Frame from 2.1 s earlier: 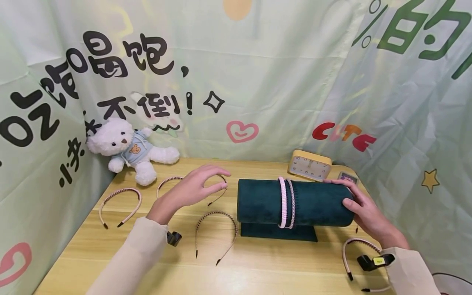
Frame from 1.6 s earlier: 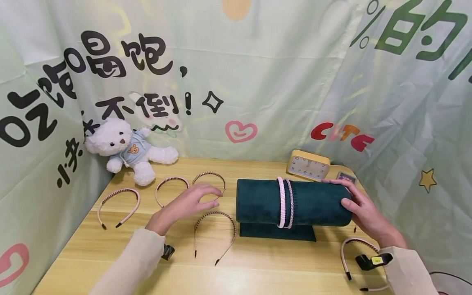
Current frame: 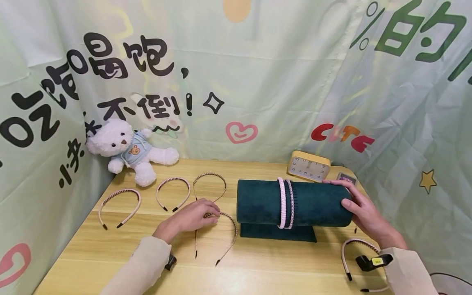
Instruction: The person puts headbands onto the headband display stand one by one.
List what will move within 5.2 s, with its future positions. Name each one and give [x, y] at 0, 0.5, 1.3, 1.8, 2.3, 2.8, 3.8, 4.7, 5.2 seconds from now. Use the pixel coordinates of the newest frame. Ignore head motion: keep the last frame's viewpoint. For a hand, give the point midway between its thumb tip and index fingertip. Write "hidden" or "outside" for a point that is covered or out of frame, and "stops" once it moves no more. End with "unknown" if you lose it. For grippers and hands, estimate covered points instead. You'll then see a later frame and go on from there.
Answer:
thin pink braided headband: [217, 214] [214, 208] [205, 206] [198, 206] [191, 207] [185, 210] [191, 207] [227, 197] [238, 198]
left hand: [222, 220] [215, 214] [205, 210] [200, 211] [195, 211] [192, 213] [201, 197] [236, 184] [247, 182]

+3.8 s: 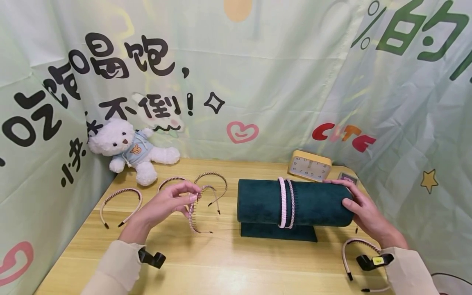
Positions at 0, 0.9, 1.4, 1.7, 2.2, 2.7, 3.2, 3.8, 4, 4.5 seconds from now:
thin pink braided headband: [192, 206] [227, 197] [238, 198] [240, 200] [241, 201] [243, 202] [246, 201] [257, 202] [261, 202] [269, 202]
left hand: [202, 197] [236, 183] [248, 181] [250, 183] [253, 188] [248, 191] [252, 194] [263, 195] [267, 195] [274, 194]

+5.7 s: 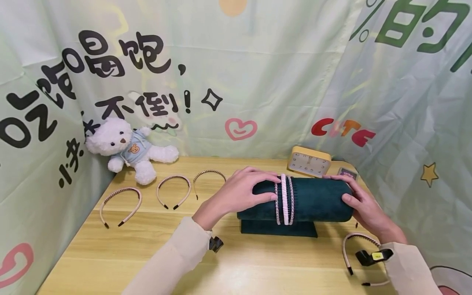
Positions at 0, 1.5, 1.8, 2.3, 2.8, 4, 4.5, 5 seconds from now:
thin pink braided headband: [277, 200] [287, 199] stops
wide pink toothed headband: [285, 200] [297, 199] stops
thin pink braided headband: [292, 200] [303, 199] stops
left hand: [284, 190] [295, 192] [294, 190] [257, 174] [195, 168] [129, 185] [125, 196] [122, 198]

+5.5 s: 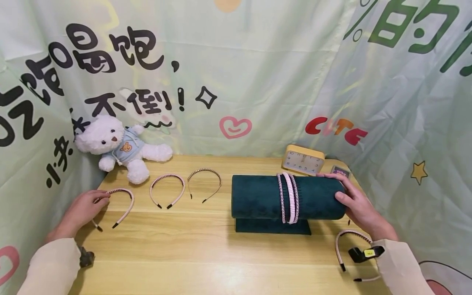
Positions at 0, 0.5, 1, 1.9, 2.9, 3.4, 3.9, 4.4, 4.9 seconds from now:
wide pink toothed headband: [113, 191] [107, 194] [100, 198] [95, 202] [94, 204] [89, 207] [87, 212] [85, 206] [88, 201]
left hand: [111, 198] [101, 202] [101, 201] [99, 201] [103, 202] [100, 206] [100, 210] [97, 201] [98, 192]

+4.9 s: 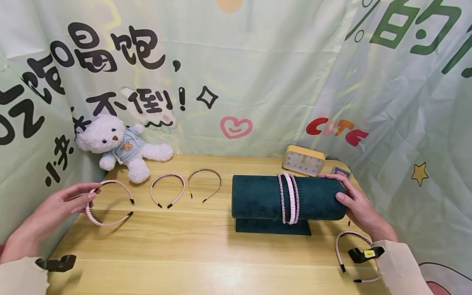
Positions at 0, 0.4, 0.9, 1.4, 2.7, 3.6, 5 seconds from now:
wide pink toothed headband: [88, 200] [96, 194] [124, 187] [156, 185] [223, 190] [234, 196] [241, 198]
left hand: [98, 191] [108, 183] [133, 174] [164, 171] [232, 177] [243, 181] [249, 190]

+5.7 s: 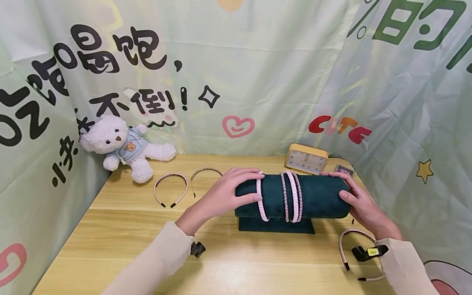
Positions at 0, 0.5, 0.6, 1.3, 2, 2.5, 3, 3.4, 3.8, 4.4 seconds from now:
wide pink toothed headband: [260, 197] [270, 197] [273, 197] [275, 197] stops
left hand: [267, 188] [278, 188] [280, 188] [282, 190] [285, 188] [261, 175] [220, 165] [194, 162] [182, 169] [180, 178]

